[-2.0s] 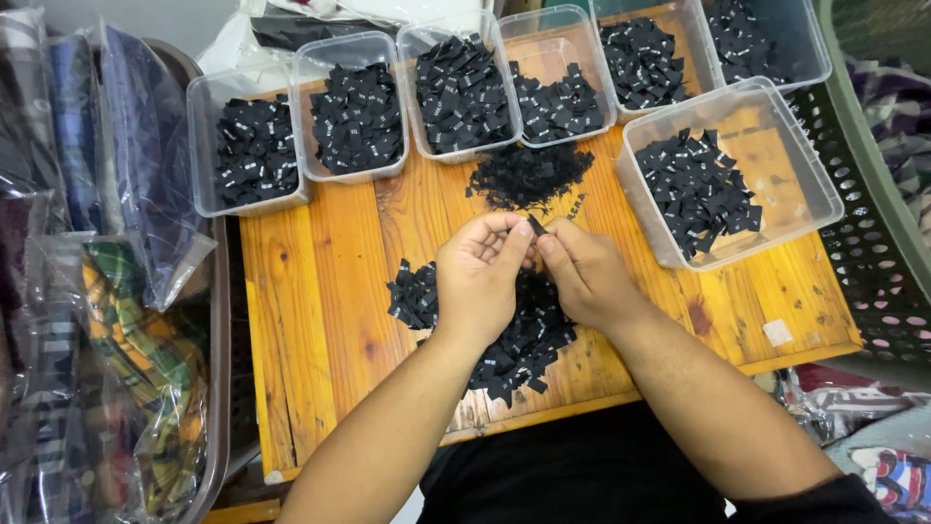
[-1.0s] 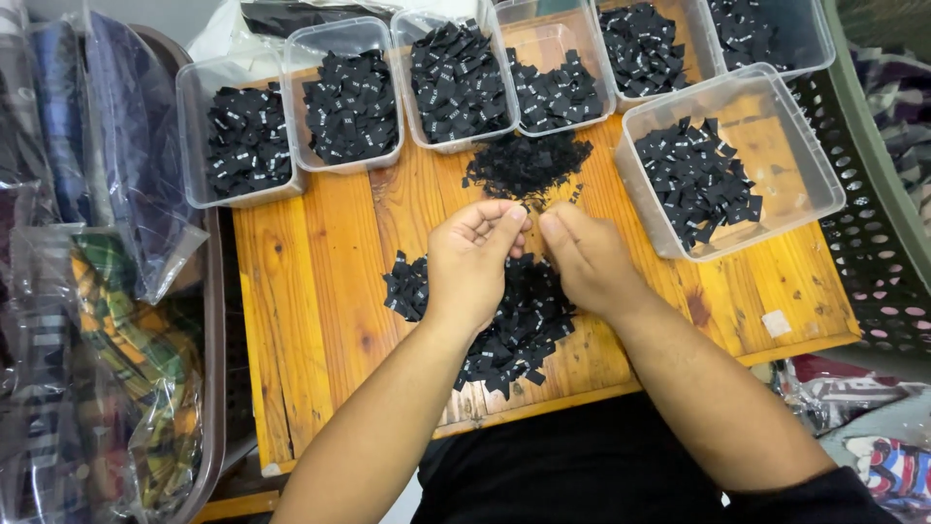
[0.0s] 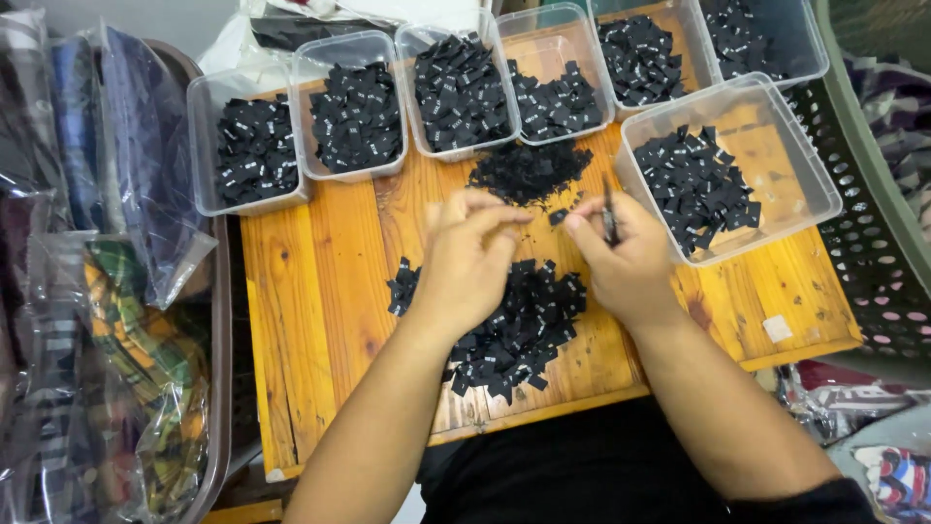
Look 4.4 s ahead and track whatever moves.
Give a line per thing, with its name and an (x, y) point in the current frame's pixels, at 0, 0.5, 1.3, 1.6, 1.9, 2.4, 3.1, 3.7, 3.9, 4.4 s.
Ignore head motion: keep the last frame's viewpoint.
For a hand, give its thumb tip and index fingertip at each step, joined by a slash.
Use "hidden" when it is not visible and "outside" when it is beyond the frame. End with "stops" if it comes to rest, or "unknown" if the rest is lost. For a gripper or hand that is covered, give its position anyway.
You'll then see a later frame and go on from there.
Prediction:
metal thread snips: (608, 215) (744, 159) (553, 221) (529, 235) (553, 228) (561, 216) (574, 208) (574, 214) (578, 214) (556, 207)
small black fabric label: (559, 217) (728, 153) hidden hidden hidden hidden hidden hidden hidden hidden
small black fabric label: hidden hidden hidden hidden hidden (505, 218) (516, 203) (516, 204) (523, 206) (513, 199)
left hand: (510, 235)/(529, 220) (516, 239)/(538, 240) (487, 239)/(505, 208) (489, 268)/(497, 246) (493, 265)/(501, 231) (489, 226)/(483, 205) (498, 201)/(509, 191) (503, 208)/(506, 189) (510, 209)/(513, 192) (506, 207)/(506, 196)
right hand: (573, 218)/(576, 214) (725, 162)/(731, 168) (551, 222)/(540, 222) (538, 258)/(539, 253) (541, 257)/(521, 238) (521, 226)/(518, 212) (526, 208)/(524, 200) (533, 214)/(528, 205) (535, 213)/(533, 210) (565, 191)/(523, 191)

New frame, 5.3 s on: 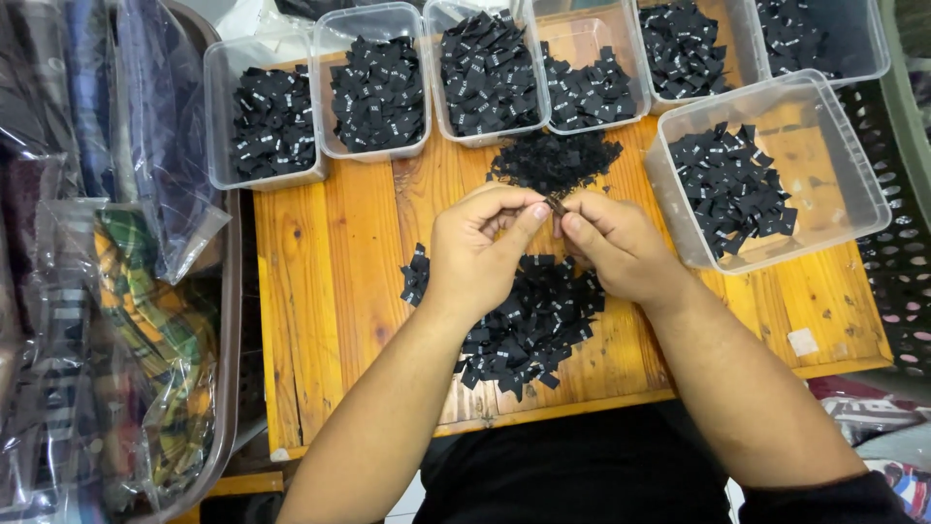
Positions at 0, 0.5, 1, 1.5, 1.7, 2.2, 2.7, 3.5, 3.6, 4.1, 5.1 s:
metal thread snips: (559, 210) (558, 213) (557, 213) (556, 212) (555, 210) (555, 212) (555, 213) (555, 217) (556, 216) (572, 190) (582, 213)
left hand: (542, 207)/(545, 199) (539, 206)/(545, 200) (541, 209)/(546, 202) (542, 209)/(546, 202) (541, 209)/(545, 202) (543, 211)/(547, 209) (546, 215)/(550, 215) (546, 220)/(550, 218) (544, 220)/(549, 213) (520, 200)/(536, 189) (533, 212)/(528, 171)
right hand: (567, 213)/(550, 238) (563, 215)/(556, 242) (563, 215)/(554, 244) (564, 214)/(554, 245) (562, 215)/(553, 244) (560, 214)/(555, 243) (560, 213)/(555, 242) (561, 215)/(563, 247) (564, 213)/(558, 242) (581, 198)/(571, 184) (548, 224)/(545, 214)

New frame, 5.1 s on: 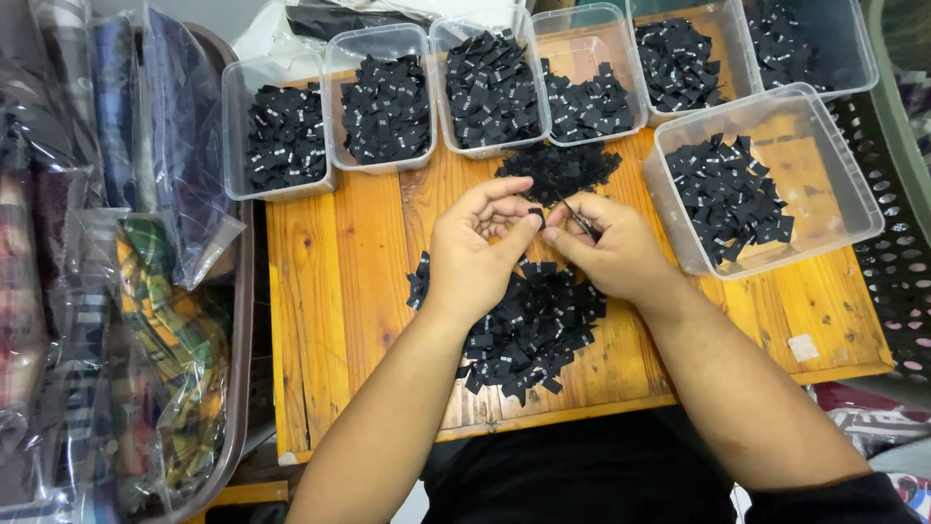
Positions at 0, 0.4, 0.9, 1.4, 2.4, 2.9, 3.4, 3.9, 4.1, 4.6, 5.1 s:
metal thread snips: (582, 221) (593, 214) (596, 209) (575, 206) (554, 219) (555, 219) (555, 219) (552, 216) (551, 214) (583, 192) (586, 204)
left hand: (534, 220)/(529, 180) (543, 229)/(536, 181) (549, 227)/(543, 189) (545, 215)/(547, 205) (538, 218)/(544, 208) (540, 221)/(547, 211) (540, 220)/(545, 214) (541, 219)/(546, 213) (537, 216)/(542, 209) (511, 208)/(525, 193) (315, 169)/(306, 149)
right hand: (549, 232)/(546, 222) (558, 224)/(555, 205) (565, 212)/(561, 203) (578, 204)/(556, 209) (557, 218)/(548, 241) (561, 218)/(556, 246) (561, 221)/(558, 246) (562, 218)/(557, 243) (565, 218)/(557, 243) (593, 198)/(581, 203) (587, 206)/(586, 192)

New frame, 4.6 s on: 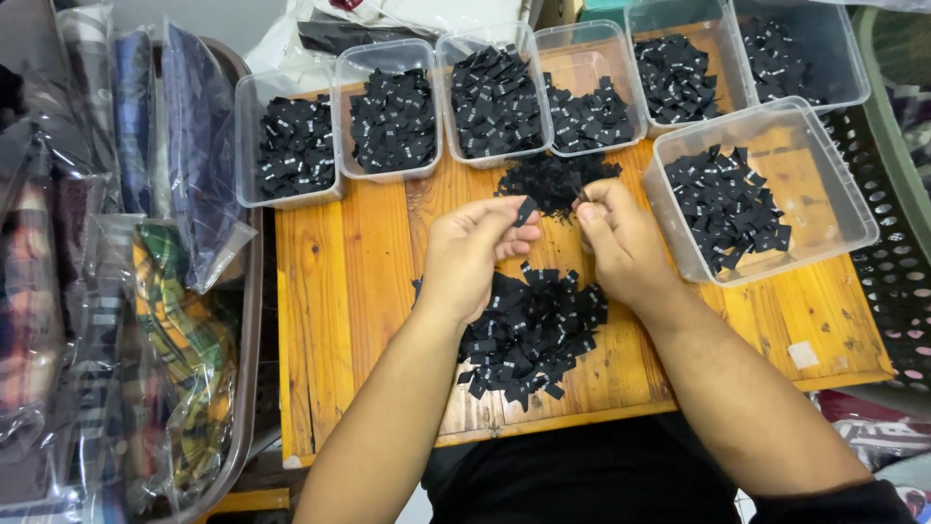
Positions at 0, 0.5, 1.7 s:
metal thread snips: (582, 198) (585, 209) (575, 223)
left hand: (512, 212)/(526, 198) (323, 174)/(316, 155) (462, 275)/(472, 284)
right hand: (592, 204)/(580, 208) (586, 211)/(585, 198) (557, 230)/(562, 205)

